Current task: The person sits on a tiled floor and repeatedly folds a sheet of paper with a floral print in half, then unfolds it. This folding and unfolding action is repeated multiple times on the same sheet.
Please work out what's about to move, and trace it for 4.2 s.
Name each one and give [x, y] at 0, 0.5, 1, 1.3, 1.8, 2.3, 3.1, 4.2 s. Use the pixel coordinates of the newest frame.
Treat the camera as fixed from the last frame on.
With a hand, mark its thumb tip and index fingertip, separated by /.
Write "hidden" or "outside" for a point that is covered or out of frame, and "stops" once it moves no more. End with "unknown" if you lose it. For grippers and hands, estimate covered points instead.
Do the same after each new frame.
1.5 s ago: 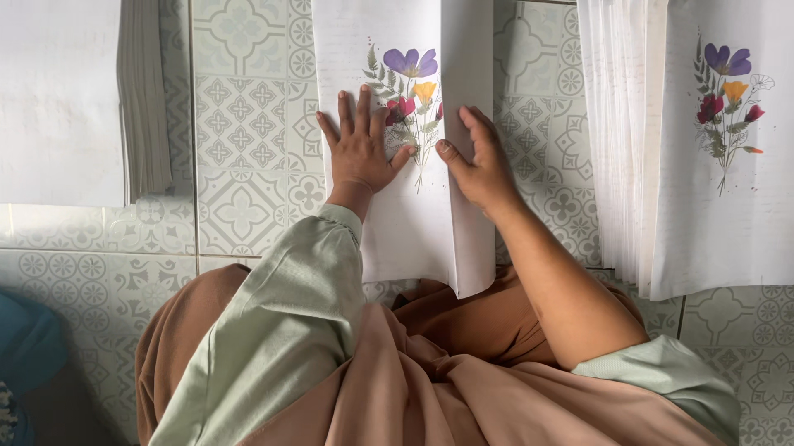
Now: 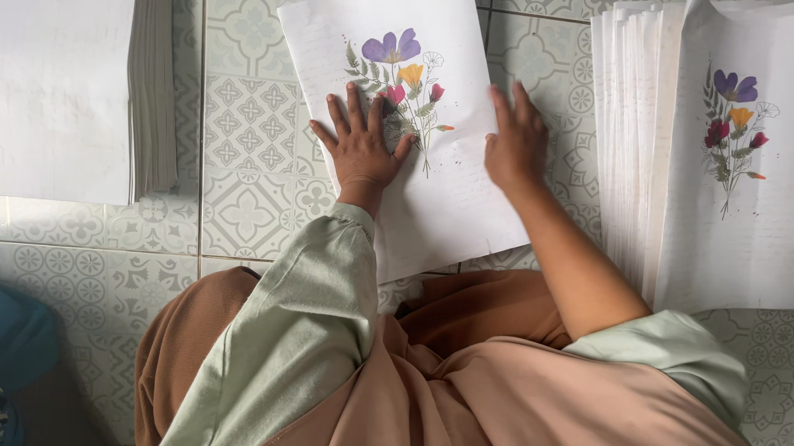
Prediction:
left hand: [412, 134]/[378, 97] [421, 147]/[393, 100] [419, 142]/[393, 99] [420, 142]/[394, 99] [458, 189]/[440, 128] [445, 171]/[440, 127] [434, 162]/[431, 121] [425, 271]/[414, 219]
right hand: [495, 138]/[492, 92] [437, 138]/[451, 96] [443, 134]/[449, 96] [441, 133]/[449, 96] [443, 127]/[446, 94] [422, 25]/outside [433, 238]/[444, 196] [431, 277]/[457, 255]

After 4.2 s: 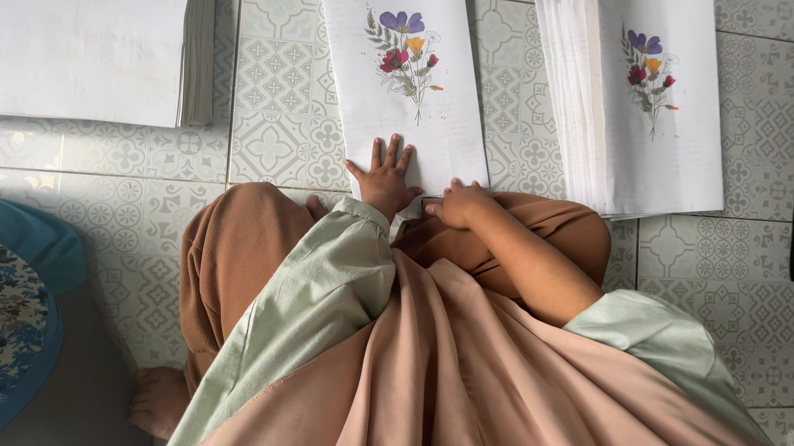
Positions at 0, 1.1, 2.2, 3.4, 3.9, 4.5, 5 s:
white paper sheet with floral print: [404, 68] [402, 79] [397, 74] [628, 99] [653, 85] [665, 71] [665, 71]
left hand: [421, 191]/[410, 149] [351, 153]/[339, 155] [366, 153]/[347, 142] [605, 177]/[576, 135] [601, 158]/[562, 122] [208, 67]/[145, 67] [66, 86]/[12, 86]
right hand: [426, 202]/[446, 191] [458, 179]/[468, 171] [490, 139]/[512, 127] [725, 188]/[731, 212] [694, 196]/[725, 196] [488, 54]/[520, 23] [229, 59]/[254, 45]

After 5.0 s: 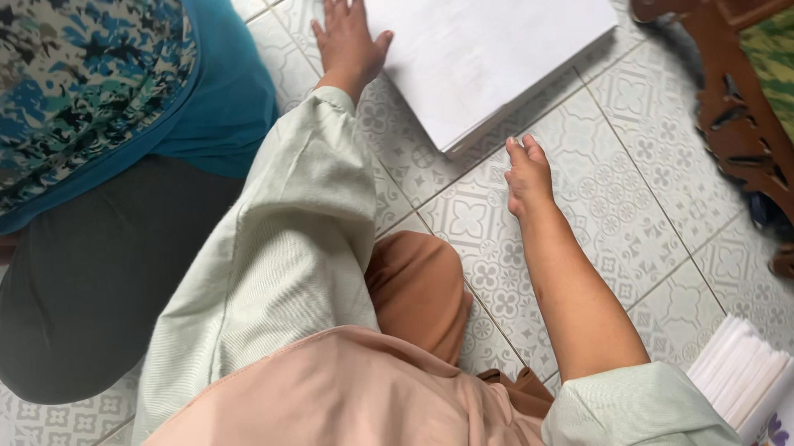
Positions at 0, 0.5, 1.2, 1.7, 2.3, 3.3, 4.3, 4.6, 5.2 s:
white paper sheet with floral print: [490, 43] [476, 45] [498, 32] [608, 233] [630, 347] [619, 335] [616, 329] [623, 330] [635, 321]
left hand: [391, 36]/outside [411, 62]/[376, 17] [390, 52]/[352, 49] [413, 126]/[450, 133] [490, 270]/[506, 235] [500, 261]/[502, 234] [510, 251]/[500, 232] [511, 247]/[501, 233] [513, 234]/[501, 221]
right hand: [513, 141]/[528, 139] [490, 119]/[510, 123] [511, 99]/[527, 84] [629, 331]/[645, 308] [590, 404]/[620, 392] [602, 401]/[628, 398] [613, 392]/[618, 384] [621, 394]/[630, 393] [611, 389]/[620, 380]

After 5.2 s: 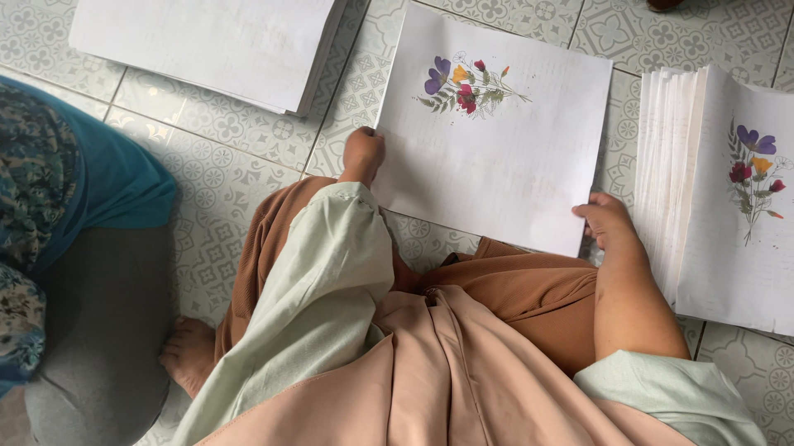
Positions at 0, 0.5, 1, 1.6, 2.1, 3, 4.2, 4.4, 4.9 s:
white paper sheet with floral print: [494, 129] [500, 131] [503, 120] [512, 110] [535, 95] [542, 99] [518, 116] [513, 119] [510, 124]
left hand: [382, 136]/[375, 135] [384, 133]/[381, 134] [377, 120]/[377, 121] [383, 114]/[381, 116] [396, 94]/[383, 106] [398, 93]/[382, 110] [396, 125]/[382, 135] [395, 130]/[383, 139] [398, 137]/[384, 145]
right hand: [576, 210]/[585, 198] [584, 200]/[591, 196] [615, 177]/[611, 182] [629, 175]/[636, 178] [660, 156]/[655, 163] [667, 154]/[669, 166] [606, 176]/[613, 187] [601, 182]/[608, 191] [593, 192]/[601, 201]

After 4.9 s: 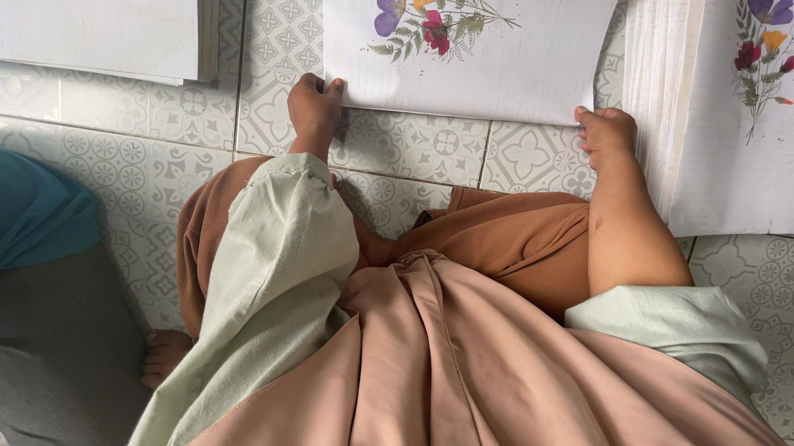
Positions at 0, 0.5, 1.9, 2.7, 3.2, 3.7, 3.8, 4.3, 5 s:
left hand: [337, 81]/[323, 96] [332, 91]/[325, 100] [408, 106]/[402, 73] [404, 115]/[404, 80] [403, 117]/[403, 80] [417, 113]/[403, 79] stops
right hand: [576, 108]/[587, 117] [571, 118]/[583, 121] [582, 98]/[592, 101] [577, 100]/[584, 116] [575, 100]/[584, 118] [574, 100]/[582, 117] [574, 100]/[583, 117] [572, 100]/[586, 113] [572, 99]/[586, 111]

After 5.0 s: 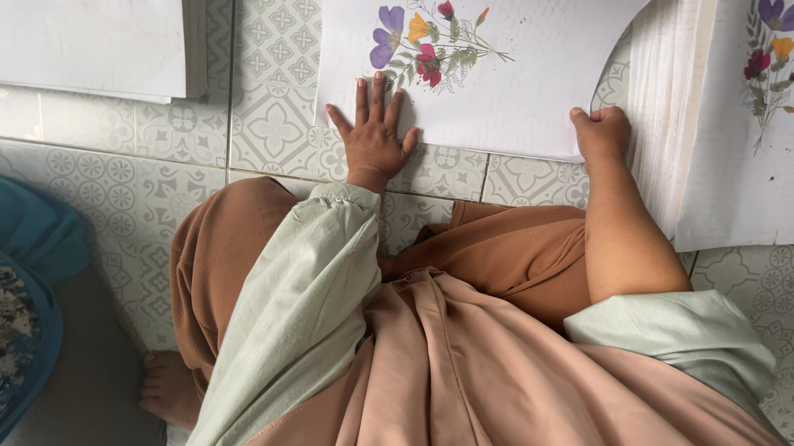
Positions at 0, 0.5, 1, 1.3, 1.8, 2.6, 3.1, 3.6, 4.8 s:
white paper sheet with floral print: [469, 59] [468, 59] [469, 59] [468, 59] [467, 62] [470, 60] [470, 57] [468, 57] [474, 109]
left hand: [418, 130]/[399, 90] [419, 129]/[400, 90] [421, 129]/[401, 89] [421, 132]/[400, 90] [428, 134]/[399, 91] [429, 132]/[402, 89] [428, 130]/[399, 87] [429, 132]/[401, 86] [415, 182]/[372, 131]
right hand: [575, 109]/[589, 122] [575, 109]/[589, 122] [575, 110]/[589, 121] [574, 109]/[589, 121] [573, 109]/[589, 121] [415, 163]/[431, 110] [463, 134]/[497, 105] [553, 130]/[596, 142] [433, 143]/[458, 113]

